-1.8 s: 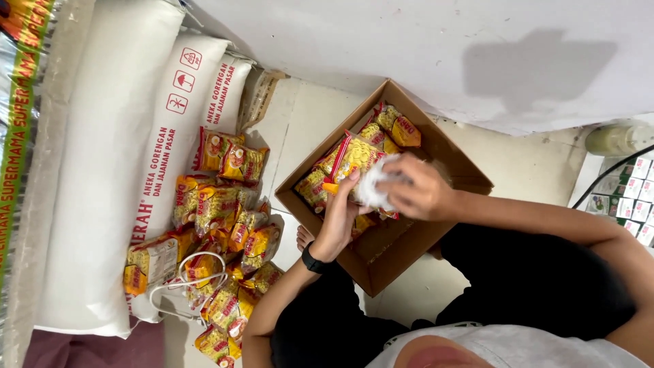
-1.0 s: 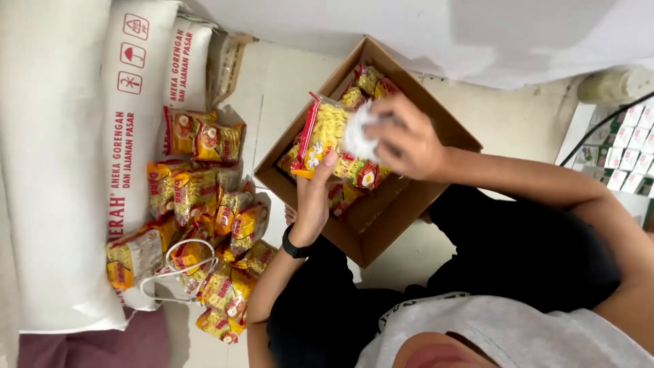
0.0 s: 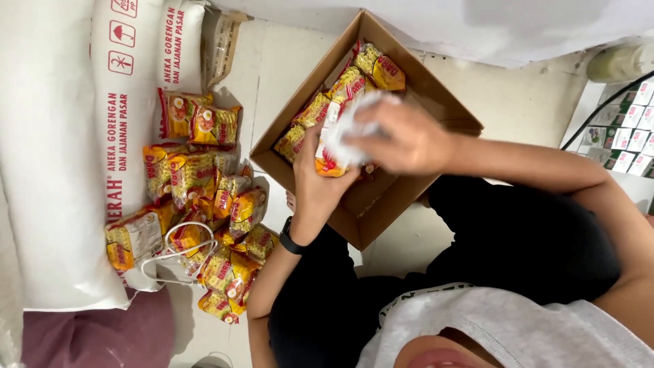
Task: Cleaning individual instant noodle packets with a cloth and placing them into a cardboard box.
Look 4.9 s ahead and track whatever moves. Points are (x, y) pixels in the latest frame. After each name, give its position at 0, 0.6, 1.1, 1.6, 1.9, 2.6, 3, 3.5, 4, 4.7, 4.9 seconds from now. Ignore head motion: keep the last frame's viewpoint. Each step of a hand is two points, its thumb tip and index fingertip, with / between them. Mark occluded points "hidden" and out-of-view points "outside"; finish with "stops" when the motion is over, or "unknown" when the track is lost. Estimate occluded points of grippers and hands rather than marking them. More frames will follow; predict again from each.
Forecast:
yellow instant noodle packet: (337, 135) (340, 131) (335, 134) (334, 132) (336, 130) (340, 128) (340, 129) (332, 122) (334, 114) stops
white fluffy cloth: (355, 127) (360, 110) (355, 124) (345, 147) (353, 142) (356, 142) (354, 148) (364, 120) (359, 121) (352, 143) (363, 118)
left hand: (363, 157)/(334, 121) (360, 153)/(332, 109) (357, 157)/(331, 114) (352, 157)/(327, 114) (356, 155)/(331, 109) (358, 156)/(336, 114) (361, 156)/(337, 115) (359, 151)/(331, 111) (325, 124)/(319, 103) (325, 126)/(324, 112) (337, 125)/(311, 103)
right hand: (356, 143)/(349, 136) (370, 120)/(363, 115) (364, 137)/(354, 130) (355, 149)/(347, 142) (358, 152)/(348, 146) (358, 154)/(354, 151) (353, 156)/(348, 153) (365, 120)/(361, 110) (359, 139)/(356, 137) (348, 155)/(348, 150) (362, 128)/(357, 122)

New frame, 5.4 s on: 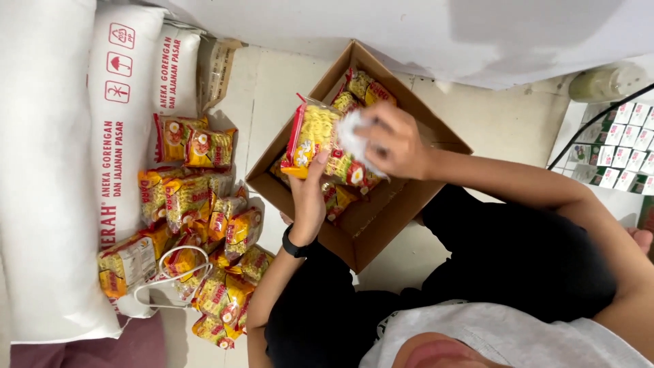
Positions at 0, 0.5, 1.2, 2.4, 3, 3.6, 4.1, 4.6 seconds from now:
yellow instant noodle packet: (323, 141) (323, 140) (316, 143) (314, 139) (295, 138) (307, 146) (320, 158) (322, 158)
white fluffy cloth: (357, 138) (342, 173) (356, 158) (361, 163) (350, 155) (362, 138) (373, 172) (375, 103)
left hand: (333, 142)/(305, 131) (321, 139)/(302, 132) (304, 149)/(298, 134) (301, 157)/(303, 144) (297, 159)/(278, 141) (310, 162)/(277, 140) (301, 151)/(297, 135) (286, 142)/(307, 131)
right hand: (362, 146)/(353, 137) (352, 179)/(347, 177) (366, 164)/(356, 161) (369, 167)/(368, 160) (356, 152)/(355, 138) (370, 125)/(355, 116) (367, 157)/(365, 159) (385, 109)/(380, 116)

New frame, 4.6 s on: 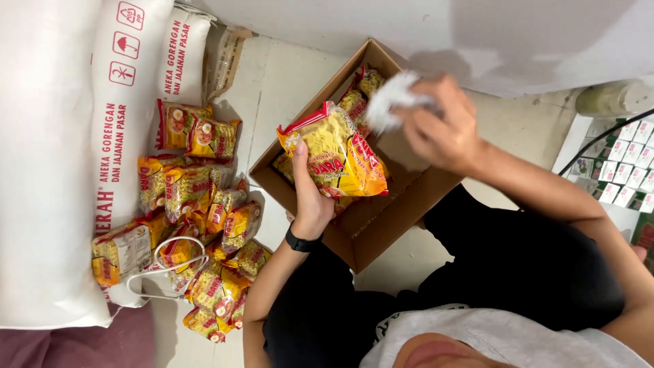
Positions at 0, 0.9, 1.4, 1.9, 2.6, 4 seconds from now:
yellow instant noodle packet: (333, 155) (348, 165) (340, 162) hidden hidden (358, 175)
white fluffy cloth: (392, 102) (375, 147) (372, 179) (370, 203) (380, 152) (385, 150)
left hand: (299, 137)/(319, 126) (325, 119)/(326, 127) (325, 132)/(314, 146) unknown
right hand: (402, 108)/(396, 115) (382, 159)/(370, 153) (379, 178)/(364, 184) (379, 187)/(364, 205) (388, 162)/(372, 156) (388, 157)/(383, 144)

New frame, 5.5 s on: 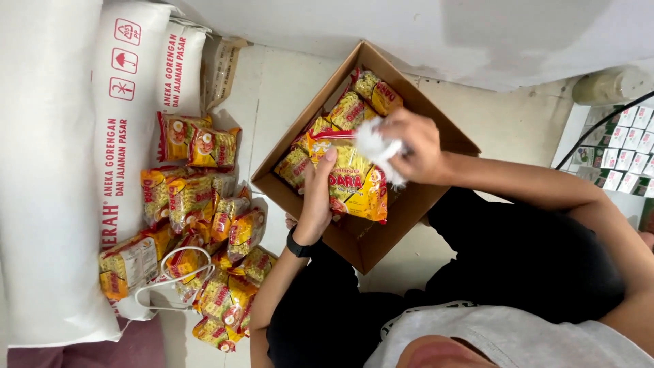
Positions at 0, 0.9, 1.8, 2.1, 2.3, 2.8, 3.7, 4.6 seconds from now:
white fluffy cloth: (379, 149) (377, 158) (370, 182) (378, 172) (380, 163) (382, 163) (373, 179) (384, 152)
left hand: (340, 131)/(324, 143) (335, 142)/(321, 148) (333, 137)/(320, 144) (335, 151)/(319, 155) (338, 150)/(322, 154) (337, 146)/(326, 148) (334, 157)/(321, 160) (342, 150)/(331, 154)
right hand: (377, 158)/(373, 146) (381, 171)/(374, 159) (381, 194)/(372, 185) (382, 180)/(375, 164) (380, 172)/(375, 160) (385, 172)/(379, 157) (384, 190)/(378, 177) (387, 163)/(380, 151)

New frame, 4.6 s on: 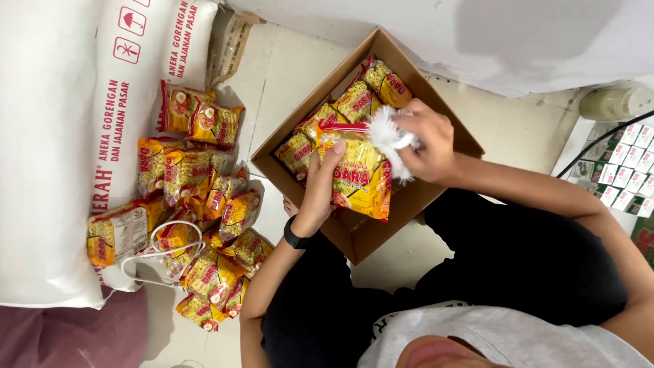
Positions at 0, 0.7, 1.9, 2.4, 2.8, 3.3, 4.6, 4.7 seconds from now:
white fluffy cloth: (390, 140) (388, 144) (389, 144) (379, 171) (377, 179) (379, 169) (388, 154) (379, 176)
left hand: (350, 132)/(335, 139) (346, 138)/(332, 143) (342, 144)/(330, 148) (341, 144)/(329, 147) (339, 144)/(327, 148) (340, 140)/(332, 146) (357, 127)/(341, 138) (352, 125)/(339, 135)
right hand: (392, 152)/(386, 139) (392, 154)/(385, 147) (388, 162)/(388, 147) (379, 179)/(382, 170) (381, 182)/(379, 173) (383, 178)/(380, 171) (386, 161)/(386, 148) (380, 181)/(380, 169)

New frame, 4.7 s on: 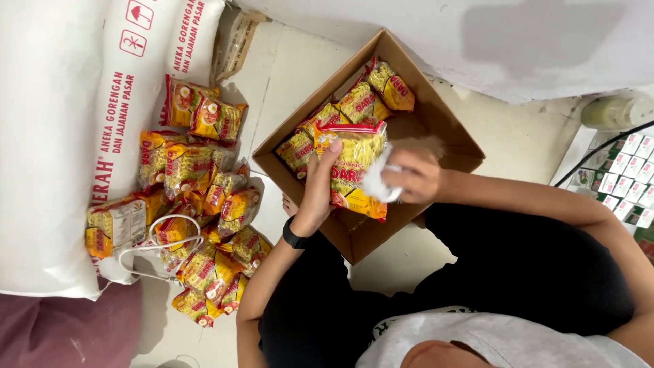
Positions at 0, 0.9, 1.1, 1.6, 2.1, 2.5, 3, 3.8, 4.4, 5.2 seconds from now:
yellow instant noodle packet: (353, 169) (358, 176) (356, 173) (356, 188) (365, 265) (376, 327) (260, 280) (251, 233) (307, 234) (303, 227)
white fluffy cloth: (380, 177) (392, 154) (380, 181) (384, 183) (430, 230) outside (369, 354) (354, 356) (352, 346) (365, 324)
left hand: (356, 124)/(341, 135) (354, 133)/(339, 139) (354, 143)/(335, 145) (373, 151)/(344, 148) (358, 236)/(340, 194) (319, 311)/(365, 254) (174, 326)/(232, 212) (111, 288)/(204, 175) (222, 216)/(305, 187) (207, 223)/(297, 170)
right hand: (381, 183)/(381, 170) (395, 163)/(389, 154) (392, 189)/(385, 177) (391, 195)/(383, 183) (434, 237)/(432, 227) outside/(444, 352) outside/(356, 346) outside/(337, 351) (355, 339)/(361, 322) (381, 321)/(399, 308)

